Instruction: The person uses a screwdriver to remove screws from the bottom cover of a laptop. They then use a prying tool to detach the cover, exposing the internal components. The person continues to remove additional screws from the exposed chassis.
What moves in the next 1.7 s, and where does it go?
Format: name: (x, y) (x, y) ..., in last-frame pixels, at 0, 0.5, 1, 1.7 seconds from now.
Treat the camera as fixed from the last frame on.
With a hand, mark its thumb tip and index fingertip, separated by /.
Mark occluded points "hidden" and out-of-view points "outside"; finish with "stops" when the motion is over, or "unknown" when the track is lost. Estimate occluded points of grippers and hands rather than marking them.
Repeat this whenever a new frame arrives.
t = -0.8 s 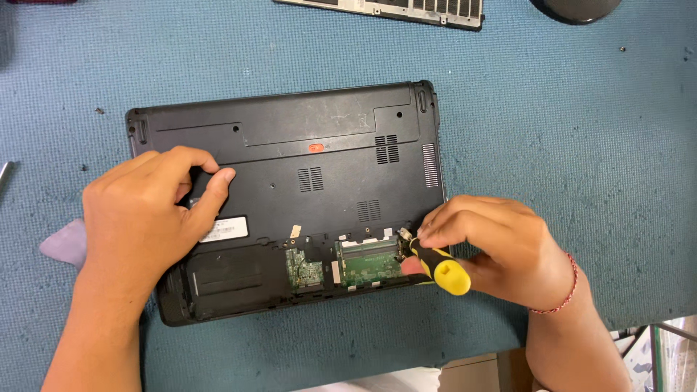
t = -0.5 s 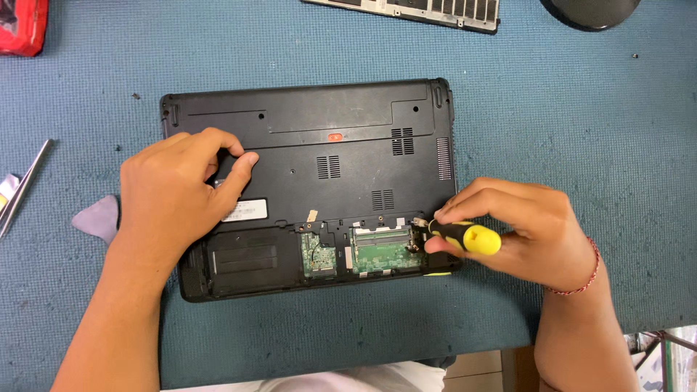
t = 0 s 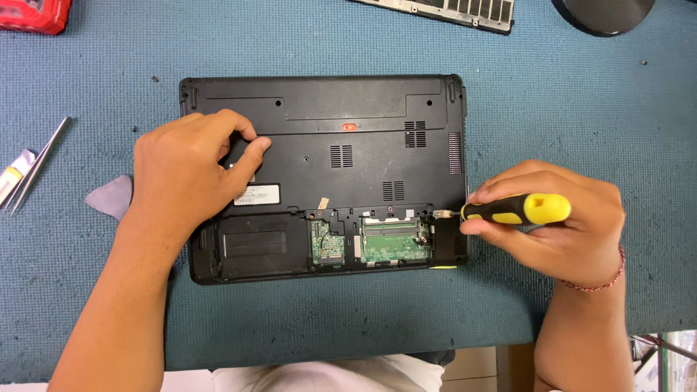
yellow and black screwdriver: (507, 210) (463, 222) (492, 203) (328, 203)
right hand: (460, 227)/(486, 201) (435, 240)/(454, 211) (446, 223)/(467, 203) (305, 219)/(311, 204)

